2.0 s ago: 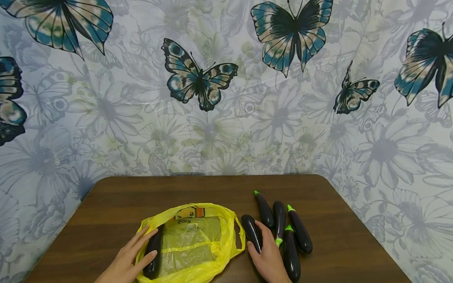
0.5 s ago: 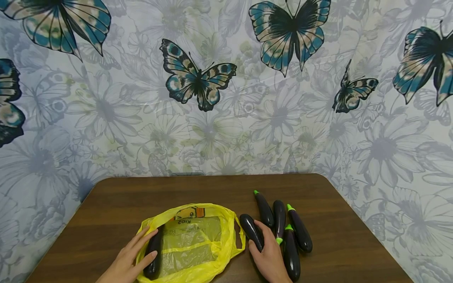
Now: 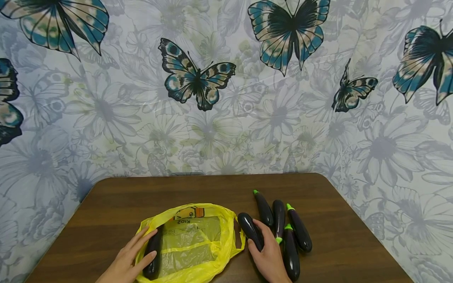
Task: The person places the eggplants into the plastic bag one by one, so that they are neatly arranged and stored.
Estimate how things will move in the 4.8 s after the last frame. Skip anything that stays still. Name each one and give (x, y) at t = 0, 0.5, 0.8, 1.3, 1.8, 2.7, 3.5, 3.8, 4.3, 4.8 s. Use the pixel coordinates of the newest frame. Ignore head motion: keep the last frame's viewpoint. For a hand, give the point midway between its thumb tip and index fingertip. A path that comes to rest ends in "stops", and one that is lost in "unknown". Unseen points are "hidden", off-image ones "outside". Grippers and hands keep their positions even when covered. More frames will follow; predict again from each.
dark purple eggplant: (251, 231) (249, 231) (248, 230) (246, 230) (242, 231) (236, 235) (234, 237) (232, 238) stops
right hand: (251, 231) (249, 231) (248, 231) (246, 232) (243, 233) (237, 237) (235, 239) (234, 240) stops

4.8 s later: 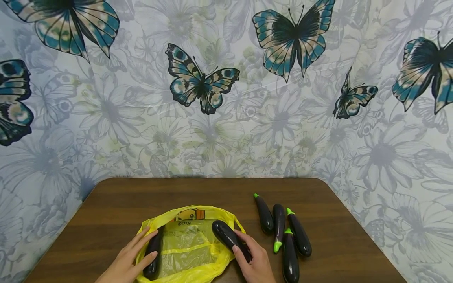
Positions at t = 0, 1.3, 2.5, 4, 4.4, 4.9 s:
dark purple eggplant: (230, 239) (219, 240) (208, 242) (194, 242) (188, 243) (184, 244)
right hand: (232, 239) (221, 242) (209, 244) (195, 242) (189, 243) (184, 246)

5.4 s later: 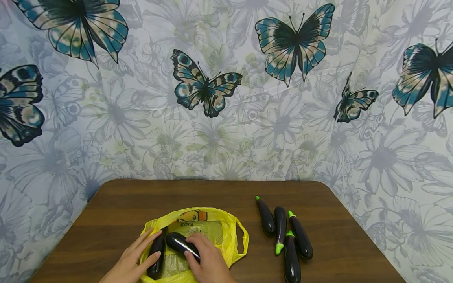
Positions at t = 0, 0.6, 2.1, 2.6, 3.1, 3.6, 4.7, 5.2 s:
dark purple eggplant: (183, 246) (181, 249) (172, 253) (172, 251) (171, 248) stops
left hand: (159, 244) (159, 243) (159, 242) (159, 243) (159, 244) (159, 243) (165, 244) (169, 247)
right hand: (182, 249) (181, 254) (175, 268) (173, 267) stops

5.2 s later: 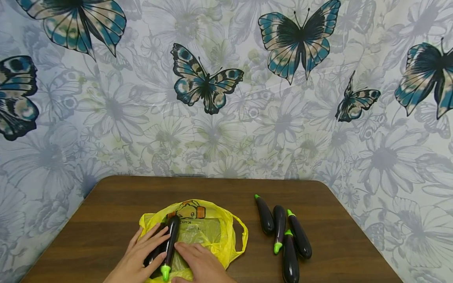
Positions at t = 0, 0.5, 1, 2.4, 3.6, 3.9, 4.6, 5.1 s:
right hand: (170, 263) (170, 263) (170, 265) (175, 261) (187, 265) (190, 265) (197, 266) (202, 264)

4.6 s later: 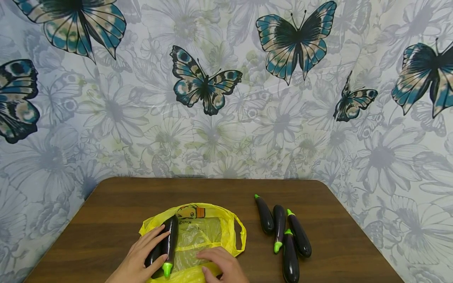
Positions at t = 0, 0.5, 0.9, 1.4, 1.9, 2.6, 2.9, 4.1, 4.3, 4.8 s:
right hand: (197, 265) (203, 263) (207, 263) (215, 260) (221, 259) (224, 256) (226, 254) (237, 249) (241, 249) (245, 246)

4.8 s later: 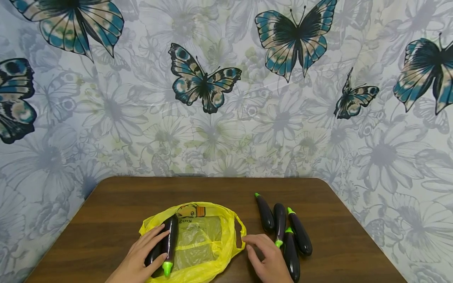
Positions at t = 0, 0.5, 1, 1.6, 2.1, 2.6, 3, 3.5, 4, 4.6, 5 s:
dark purple eggplant: (300, 233) (300, 233) (300, 233) (305, 230) (307, 230) (321, 230) stops
dark purple eggplant: (265, 213) (265, 213) (265, 213) (265, 213) (265, 213) (265, 213) (265, 213) (263, 212) (256, 212) stops
right hand: (245, 246) (249, 242) (261, 234) (281, 228) (287, 226) (288, 229) (282, 233) (278, 233) (278, 233) (280, 233) (282, 230)

